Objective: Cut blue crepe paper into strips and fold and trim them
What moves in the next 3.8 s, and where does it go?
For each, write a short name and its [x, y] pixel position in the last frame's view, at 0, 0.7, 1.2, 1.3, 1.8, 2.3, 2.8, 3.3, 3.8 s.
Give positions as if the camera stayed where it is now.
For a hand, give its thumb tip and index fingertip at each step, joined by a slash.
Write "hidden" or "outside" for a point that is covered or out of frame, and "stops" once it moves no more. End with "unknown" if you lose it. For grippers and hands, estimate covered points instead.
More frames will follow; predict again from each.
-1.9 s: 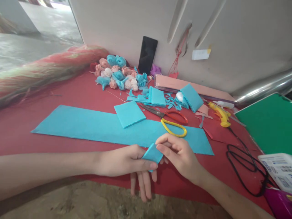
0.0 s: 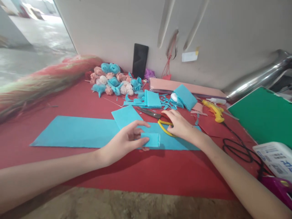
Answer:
scissors with red and yellow handles: [161, 118] [173, 122] [174, 122] [174, 122] [174, 123] [174, 121] [173, 121] [173, 121] [171, 122]
small folded blue crepe paper: [150, 140] [153, 76] [160, 92] [162, 95] [163, 95] [164, 93] [162, 91] [162, 93] [162, 95]
left hand: [152, 138]/[149, 132] [153, 79]/[151, 75] [163, 92]/[156, 87] [165, 95]/[157, 90] [165, 96]/[158, 91] [163, 91]/[157, 91] [162, 94]/[158, 107] [162, 96]/[159, 107] [162, 97]/[160, 106]
right hand: [172, 125]/[160, 114] [167, 132]/[162, 129] unknown

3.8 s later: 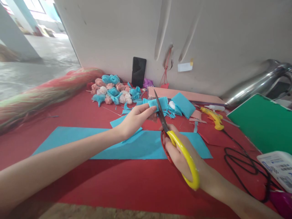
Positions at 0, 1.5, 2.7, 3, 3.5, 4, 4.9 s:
scissors with red and yellow handles: [168, 132] [170, 136] [179, 126] [175, 133] [173, 133] stops
small folded blue crepe paper: [157, 105] [159, 109] [154, 102] [152, 99] [153, 102] stops
left hand: [158, 107]/[156, 116] [164, 112]/[158, 126] [158, 105]/[158, 119] [156, 101]/[159, 114] [157, 103]/[156, 121] stops
right hand: [166, 140]/[162, 137] [160, 138]/[158, 140] [168, 132]/[165, 126] [165, 139]/[161, 134] [165, 138]/[160, 134] [165, 137]/[162, 138] [162, 141]/[160, 139]

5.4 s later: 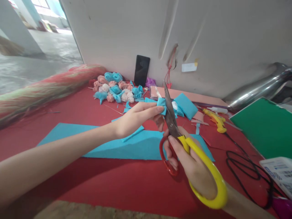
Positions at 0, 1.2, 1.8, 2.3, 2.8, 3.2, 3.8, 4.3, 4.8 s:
scissors with red and yellow handles: [177, 136] [174, 137] [175, 136] [177, 134] [184, 121] [178, 122] [174, 124] [178, 126] [186, 122]
small folded blue crepe paper: [161, 105] [160, 105] [162, 107] [162, 105] [158, 110] [164, 128] [162, 127] [164, 135] [171, 127]
left hand: [165, 108]/[163, 124] [162, 107]/[156, 123] [165, 109]/[162, 126] [163, 108]/[159, 123] [157, 111]/[151, 125] [168, 130]/[155, 145] [165, 129]/[154, 141] [169, 130]/[158, 151] [171, 130]/[163, 141]
right hand: [167, 135]/[167, 148] [163, 141]/[159, 137] [165, 136]/[165, 141] [167, 133]/[169, 144] [175, 122]/[183, 134] [175, 125]/[177, 131] [167, 130]/[172, 134] [167, 132]/[163, 130] [177, 123]/[173, 123]

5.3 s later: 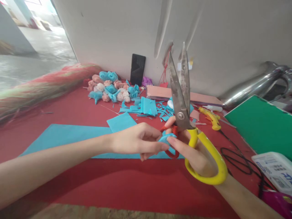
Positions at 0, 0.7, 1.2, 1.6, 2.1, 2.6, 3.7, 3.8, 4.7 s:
scissors with red and yellow handles: [186, 128] [190, 114] [167, 135] stops
small folded blue crepe paper: [167, 139] [162, 123] [149, 102] [151, 107] [151, 107] [153, 109] [150, 106] [150, 106] [152, 110]
left hand: [170, 149]/[154, 155] [165, 129]/[155, 146] [153, 107]/[147, 124] [155, 113]/[146, 131] [155, 112]/[148, 130] [158, 113]/[156, 130] [152, 110]/[135, 122] [153, 109]/[136, 122] [155, 115]/[139, 127]
right hand: [167, 136]/[166, 129] [176, 120]/[176, 114] [157, 140]/[154, 137] [157, 141]/[152, 137] [157, 138]/[152, 138] [158, 139]/[155, 146] [158, 140]/[155, 144] [157, 145]/[153, 142] [159, 139]/[154, 140]

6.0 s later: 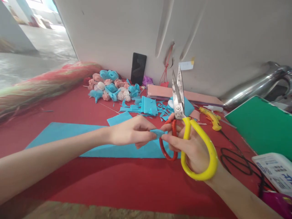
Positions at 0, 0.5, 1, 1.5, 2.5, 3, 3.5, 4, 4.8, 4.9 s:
scissors with red and yellow handles: [181, 120] [198, 122] [194, 119] [196, 127] [171, 146] [170, 146] [172, 141] [170, 147] stops
small folded blue crepe paper: [157, 133] [165, 134] [162, 130] [163, 136] [147, 110] [147, 112] [147, 111] [143, 110] [141, 108] [141, 108]
left hand: [160, 139]/[140, 146] [163, 130]/[154, 155] [166, 134]/[151, 150] [167, 143]/[151, 161] [153, 112]/[142, 136] [154, 115]/[145, 138] [154, 114]/[141, 134] [152, 115]/[131, 133] [147, 114]/[121, 125] [146, 113]/[120, 124]
right hand: [161, 134]/[168, 122] [167, 136]/[181, 122] [172, 127]/[178, 118] [167, 137]/[177, 126] [158, 153]/[152, 149] [156, 148]/[153, 152] [157, 145]/[154, 145] [158, 150]/[152, 149] stops

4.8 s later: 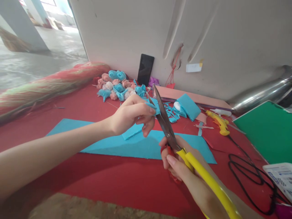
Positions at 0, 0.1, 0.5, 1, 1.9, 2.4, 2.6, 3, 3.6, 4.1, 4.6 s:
scissors with red and yellow handles: [176, 148] [176, 148] [175, 149] [176, 150] [217, 132] [222, 137] [219, 136] [212, 130] [186, 138] [181, 147] [180, 146]
small folded blue crepe paper: [152, 108] [152, 108] [152, 109] [153, 110] [173, 131] [175, 145] [177, 145] [175, 146] [165, 113] stops
left hand: [158, 114]/[133, 124] [157, 113]/[132, 124] [156, 114]/[133, 124] [157, 116]/[135, 126] [178, 133]/[164, 158] [181, 151]/[172, 162] [180, 151]/[168, 168] [179, 154]/[169, 168] [171, 118]/[169, 134] [166, 117]/[159, 136] [166, 118]/[159, 135]
right hand: [164, 152]/[159, 149] [164, 152]/[160, 150] [162, 150]/[159, 151] [162, 148]/[160, 156] [181, 137]/[192, 127] [182, 144]/[195, 132] [179, 145]/[192, 132] [179, 142]/[188, 128] [168, 142]/[165, 134] [170, 150]/[163, 145] [167, 149]/[164, 147]

